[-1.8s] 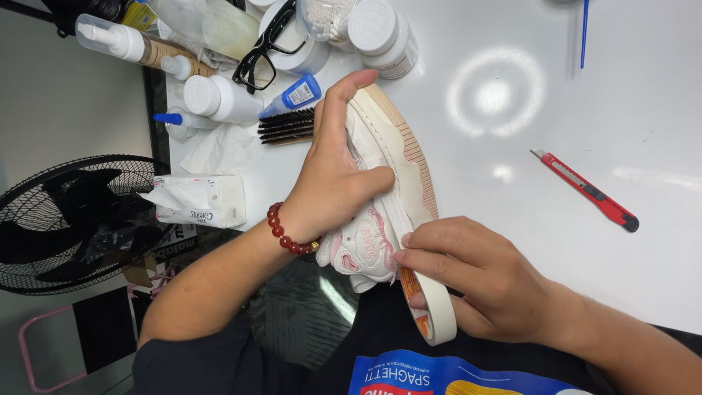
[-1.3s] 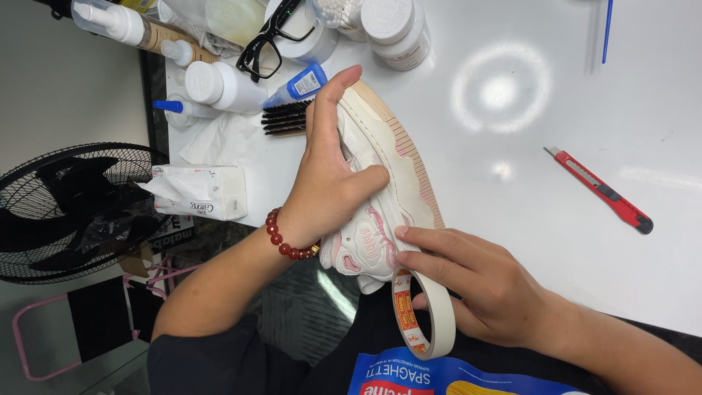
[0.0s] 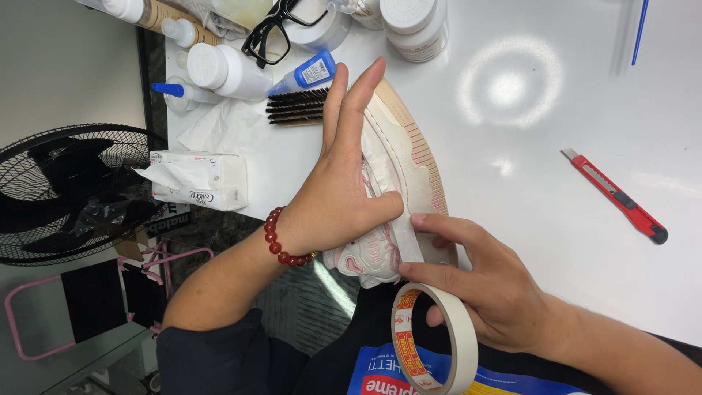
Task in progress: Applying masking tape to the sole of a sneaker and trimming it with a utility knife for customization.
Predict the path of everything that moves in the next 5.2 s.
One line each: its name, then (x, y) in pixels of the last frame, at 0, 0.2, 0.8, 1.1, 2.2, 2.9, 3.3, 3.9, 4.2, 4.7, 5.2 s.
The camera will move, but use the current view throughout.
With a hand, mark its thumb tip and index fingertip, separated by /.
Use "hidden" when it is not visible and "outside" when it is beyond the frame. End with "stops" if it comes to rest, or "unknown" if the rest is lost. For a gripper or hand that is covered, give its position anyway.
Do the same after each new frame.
white and pink sneaker: (399, 187) (398, 185) (400, 182) (400, 184) (398, 185) (403, 168) (394, 151) (391, 154) (386, 152) (382, 149) (387, 146)
masking tape roll with orange core: (434, 339) (432, 339) (426, 330) (427, 328) (417, 312) (428, 285) (411, 261) (394, 258) (390, 253) (391, 256) (383, 253)
red utility knife: (615, 196) (615, 196) (615, 196) (615, 196) (615, 196) (615, 196) (615, 196) (602, 172) (547, 178) (419, 143) (416, 150)
left hand: (397, 195)/(374, 67) (401, 199)/(381, 68) (403, 194)/(384, 66) (401, 197)/(381, 63) (402, 203)/(381, 64) (405, 149)/(381, 50) (381, 228)/(400, 200) (393, 221)/(385, 209) stops
right hand: (426, 325)/(406, 269) (417, 324)/(402, 266) (409, 318)/(400, 261) (408, 311)/(402, 260) (416, 291)/(403, 249) (417, 280)/(416, 230) (409, 256)/(409, 199) (596, 197)/(615, 169) (543, 173)/(546, 162) (446, 149)/(429, 131) (438, 156)/(423, 143)

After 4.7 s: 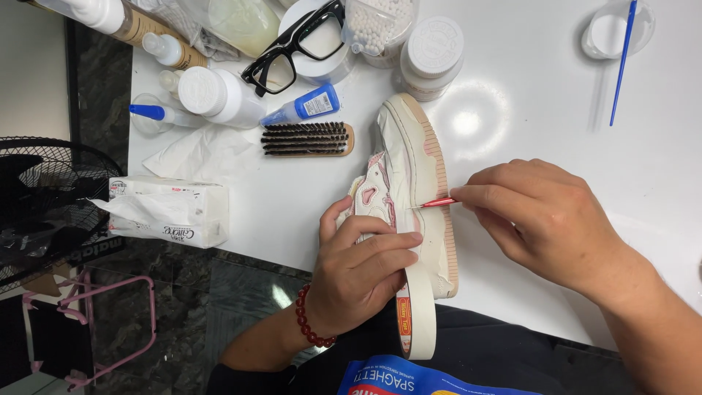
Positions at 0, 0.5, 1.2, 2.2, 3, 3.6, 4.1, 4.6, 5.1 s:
white and pink sneaker: (404, 200) (411, 197) (406, 197) (403, 206) (397, 207) (398, 211) (444, 231) (511, 277) (515, 287)
masking tape roll with orange core: (416, 309) (411, 309) (406, 310) (370, 346) (326, 336) (321, 174) (327, 200) (402, 304) (401, 329)
red utility knife: (448, 201) (444, 205) (435, 206) (469, 191) (434, 252) (441, 206) (543, 197) (612, 225) (653, 265)
wooden brush with black bristles: (307, 139) (307, 139) (307, 139) (307, 139) (307, 139) (297, 150) (309, 141) stops
left hand: (416, 271)/(412, 260) (421, 273)/(412, 262) (417, 275)/(407, 266) (389, 304)/(384, 305) (356, 302)/(341, 282) (345, 149)/(372, 134) (357, 168)/(379, 164) (452, 285)/(463, 270) (460, 311)/(447, 290)
right hand: (471, 208)/(460, 191) (463, 213)/(452, 201) (457, 216)/(446, 202) (478, 210)/(466, 190) (417, 249)/(397, 215) (411, 215)/(409, 169) (487, 226)/(500, 134) (525, 232)/(569, 182) (549, 282)/(572, 196)

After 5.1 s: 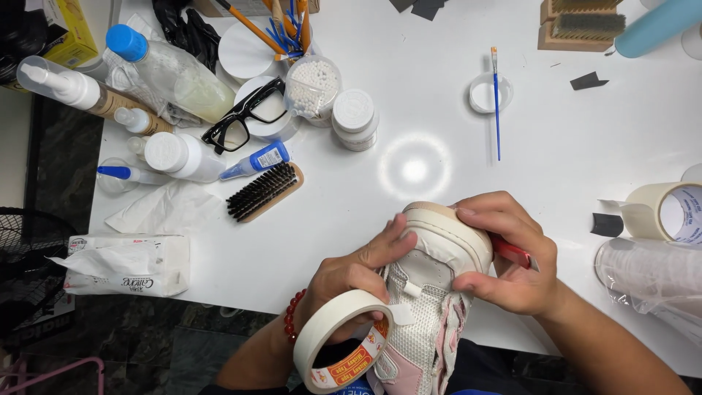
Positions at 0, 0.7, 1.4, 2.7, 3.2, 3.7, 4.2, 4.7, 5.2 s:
white and pink sneaker: (432, 291) (448, 305) (456, 308) (453, 317) (441, 318) (447, 318) (430, 297) (397, 256) (380, 238)
masking tape roll with orange core: (343, 341) (400, 370) (429, 372) (388, 370) (410, 372) (435, 376) (374, 354) (311, 298) (320, 206)
red utility knife: (513, 253) (503, 248) (516, 271) (525, 279) (529, 286) (511, 292) (487, 277) (442, 263) (422, 238)
left hand: (390, 317)/(381, 302) (435, 351)/(410, 327) (424, 349)/(424, 330) (423, 349)/(418, 325) (427, 344)/(411, 322) (426, 349)/(422, 329) (405, 311)/(390, 292) (339, 245)/(350, 252) (342, 183)/(364, 164)
right hand: (459, 284)/(462, 213) (440, 255)/(466, 224) (477, 265)/(459, 243) (485, 263)/(465, 240) (486, 264)/(468, 241) (476, 262)/(462, 247) (439, 263)/(433, 215) (397, 279)/(416, 201) (390, 278)/(408, 185)

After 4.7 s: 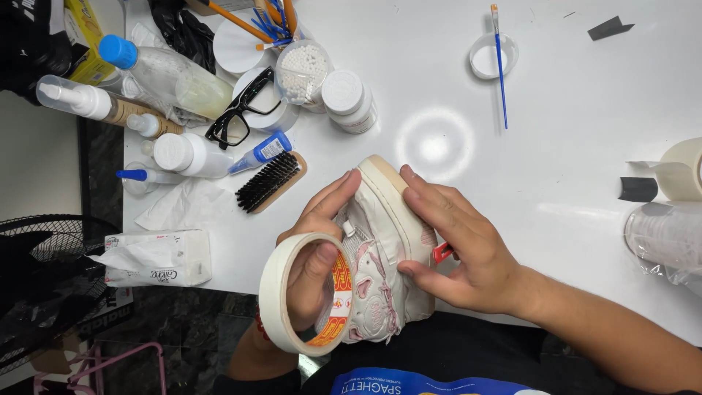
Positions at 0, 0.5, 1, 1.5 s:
white and pink sneaker: (386, 248) (375, 229) (413, 229) (406, 222)
masking tape roll with orange core: (305, 294) (319, 199) (366, 151) (320, 297)
red utility knife: (443, 252) (425, 226) (477, 233) (532, 199)
left hand: (330, 239)/(346, 244) (338, 173)/(363, 152) (392, 137)/(424, 128) (342, 247)/(352, 242)
right hand: (399, 270)/(409, 188) (395, 269)/(406, 171) (427, 246)/(459, 177) (530, 208)/(531, 198)

